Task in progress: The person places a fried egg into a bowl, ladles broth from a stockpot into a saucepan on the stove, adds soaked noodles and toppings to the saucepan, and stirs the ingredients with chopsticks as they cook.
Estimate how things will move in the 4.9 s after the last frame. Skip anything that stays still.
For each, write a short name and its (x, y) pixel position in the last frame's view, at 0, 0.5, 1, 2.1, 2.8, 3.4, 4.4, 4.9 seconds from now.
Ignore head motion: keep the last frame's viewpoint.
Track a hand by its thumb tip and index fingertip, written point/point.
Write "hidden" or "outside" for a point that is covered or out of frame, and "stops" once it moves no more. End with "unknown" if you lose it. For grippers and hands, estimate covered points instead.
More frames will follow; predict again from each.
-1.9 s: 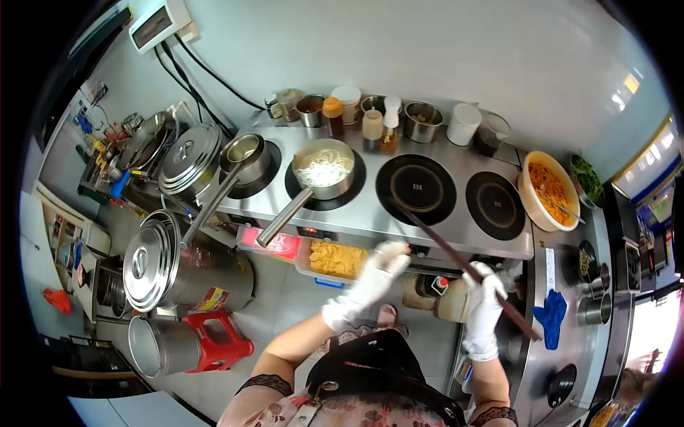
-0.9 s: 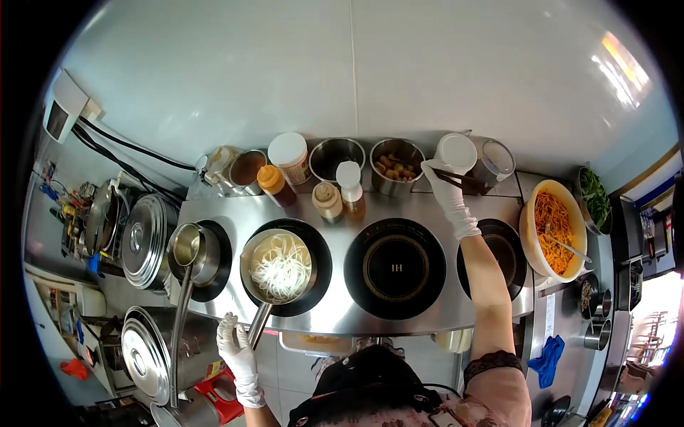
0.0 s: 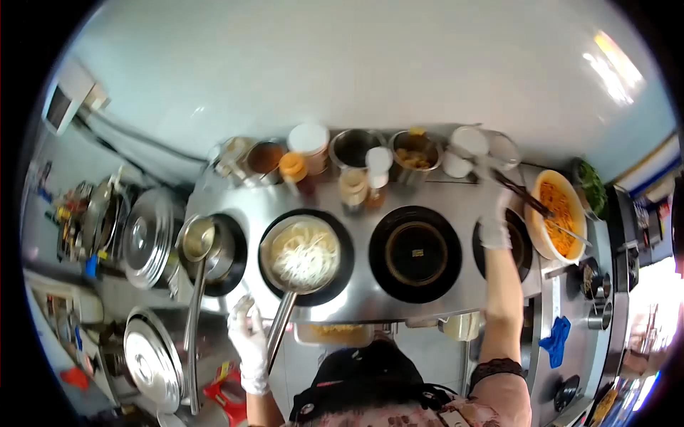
long dark wooden chopsticks: (494, 174) (461, 186) (388, 121) (433, 121) (351, 243) (325, 293) (360, 295) (387, 305)
fried tofu puff: (417, 132) (308, 236) (308, 236) (308, 236) (308, 236) (308, 236) (308, 236) hidden
clump of dark mushroom strips: hidden hidden (351, 149) (336, 136) (240, 250) (252, 259) hidden hidden
left hand: (255, 312)/(251, 302) (244, 310)/(238, 301) unknown
right hand: (479, 165)/(480, 159) (444, 189)/(439, 173) (374, 125)/(374, 126) (423, 117)/(420, 113) (342, 238)/(336, 229) (308, 292)/(306, 286) (350, 289)/(346, 284) (422, 304)/(410, 303)

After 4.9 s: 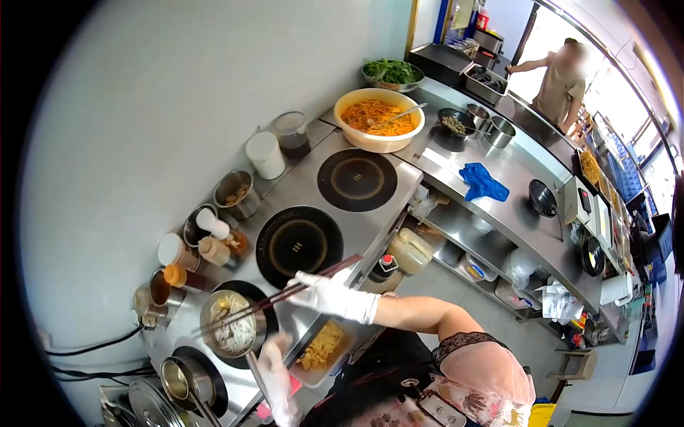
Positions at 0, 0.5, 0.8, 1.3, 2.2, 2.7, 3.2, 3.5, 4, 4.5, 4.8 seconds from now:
long dark wooden chopsticks: (280, 296) (329, 215) (353, 190) (360, 145) (360, 140) (360, 140) (355, 145) (315, 188) (249, 391) outside (237, 401)
long metal serving spoon: (398, 115) (398, 115) (396, 121) (384, 109) (389, 119) (396, 113) (407, 105) (400, 98) (274, 206) (236, 324) (231, 312)
scoop of orange shredded vegetables: hidden hidden hidden hidden hidden hidden (379, 116) (367, 112) (248, 247) (232, 332) (232, 332)
left hand: (271, 345)/(279, 340) (305, 211)/(320, 208) (327, 178)/(341, 178) (366, 135)/(363, 141) (369, 134)/(368, 138) (369, 135)/(367, 139) (364, 138)/(363, 142) (331, 184)/(329, 183) (270, 372)/(266, 368) (257, 414)/(255, 409) (255, 388)/(253, 382)
right hand: (301, 272)/(294, 280) (422, 130)/(419, 131) (421, 99)/(419, 103) (391, 103)/(392, 101) (393, 107)/(389, 112) (405, 99)/(401, 104) (417, 92)/(413, 96) (409, 82)/(405, 87) (279, 171)/(278, 183) (261, 336)/(257, 330) (252, 315)/(239, 313)

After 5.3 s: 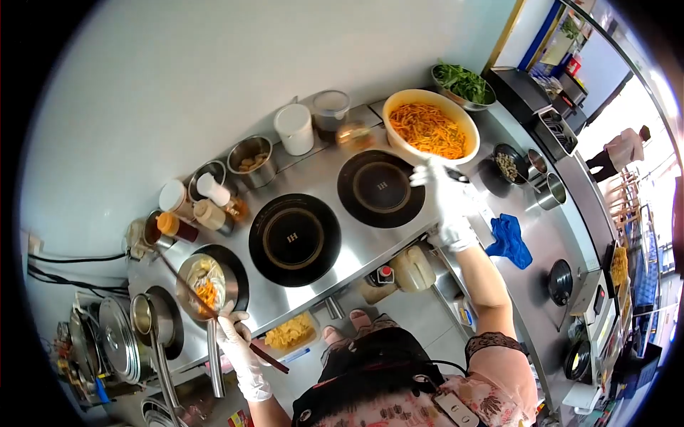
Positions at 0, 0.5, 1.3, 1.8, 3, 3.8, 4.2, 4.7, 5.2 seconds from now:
long dark wooden chopsticks: (217, 316) (274, 292) (336, 291) (269, 313) (216, 302) (228, 324) (224, 326) (216, 315) (208, 318)
long metal serving spoon: (403, 155) (443, 145) (439, 158) (439, 158) (439, 158) (439, 158) (439, 158) hidden hidden
left hand: (218, 316)/(232, 305) (258, 270)/(271, 264) (304, 277)/(322, 250) (217, 375)/(196, 370) (195, 391)/(198, 386) (260, 335)/(261, 337) (262, 333)/(262, 337) (183, 387)/(179, 390) (151, 394)/(155, 390)
right hand: (429, 160)/(419, 159) (443, 168)/(441, 161) (362, 314)/(349, 284) (274, 312)/(262, 306) (210, 299)/(209, 295) (222, 322)/(217, 318) (219, 326)/(214, 322) (214, 313)/(211, 309) (204, 316)/(201, 309)

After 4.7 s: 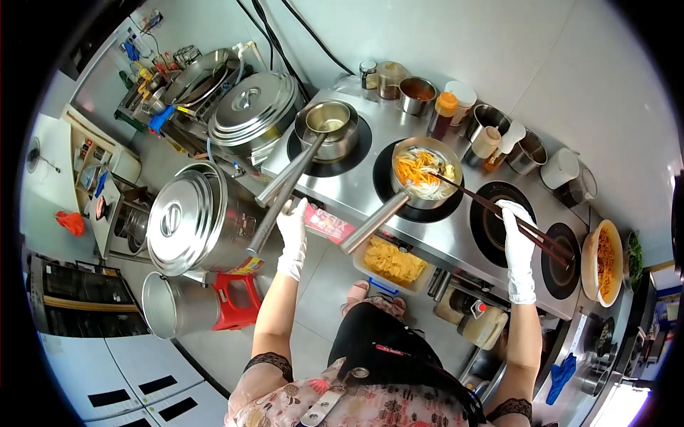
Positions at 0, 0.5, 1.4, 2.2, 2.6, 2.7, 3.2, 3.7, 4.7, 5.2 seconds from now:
long dark wooden chopsticks: (502, 215) (495, 209) (470, 200) (471, 199) (460, 186) (470, 189) (491, 202) (495, 204) (492, 198) (480, 197)
left hand: (302, 202)/(285, 198) (244, 168)/(251, 170) (315, 201)/(321, 202) (330, 197)/(335, 201) (317, 201)/(323, 205) (317, 200)/(323, 204) (323, 201)/(330, 203) (315, 206)/(322, 209) (318, 206)/(325, 209) (345, 218)/(349, 221)
right hand: (505, 212)/(502, 206) (498, 204)/(495, 196) (460, 190)/(456, 188) (462, 193)/(461, 190) (454, 181)/(454, 178) (464, 182)/(462, 180) (484, 195)/(482, 192) (488, 194)/(486, 194) (491, 193)/(489, 190) (473, 192)/(472, 188)

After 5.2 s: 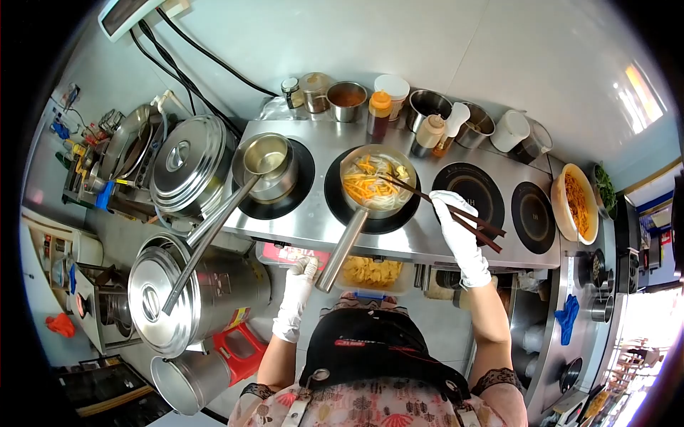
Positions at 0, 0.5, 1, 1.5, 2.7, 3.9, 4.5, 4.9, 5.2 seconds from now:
long dark wooden chopsticks: (442, 207) (444, 215) (349, 241) (340, 261) (462, 246) (451, 213) (436, 203) (443, 191) (427, 198)
left hand: (315, 260)/(318, 260) (320, 249)/(320, 245) (332, 199)/(339, 207) (317, 221)/(330, 227) (369, 246)/(368, 238) (334, 260)/(326, 251) (336, 260)/(337, 256) stops
right hand: (434, 204)/(432, 199) (437, 214)/(436, 206) (399, 337)/(341, 336) unknown

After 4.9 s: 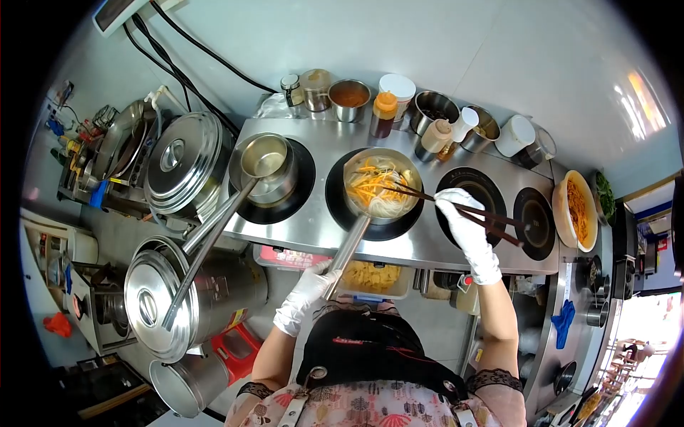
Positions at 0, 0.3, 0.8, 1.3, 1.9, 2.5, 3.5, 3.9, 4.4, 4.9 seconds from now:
long dark wooden chopsticks: (453, 207) (437, 213) (466, 201) (474, 203) (458, 222) (469, 223) (452, 229) (443, 209) (453, 223) (463, 211)
steel saucepan of noodles: (382, 186) (382, 185) (383, 185) (384, 185) (384, 186) (385, 189) (380, 190) (378, 190) (385, 191) (398, 195)
left hand: (340, 271)/(337, 265) (340, 272)/(337, 265) (339, 271)/(338, 264) (339, 270)/(340, 265) (338, 269)/(336, 263) (334, 268)/(335, 264) (303, 261)/(305, 258) (321, 276)/(322, 267) (321, 272)/(321, 265) (300, 272)/(296, 267)
right hand: (439, 204)/(438, 202) (421, 210)/(422, 208) (442, 198)/(441, 197) (455, 196)/(453, 195) (444, 216)/(444, 210) (457, 217)/(457, 211) (441, 222)/(441, 220) (431, 204)/(431, 203) (442, 219)/(440, 214) (450, 207)/(448, 201)

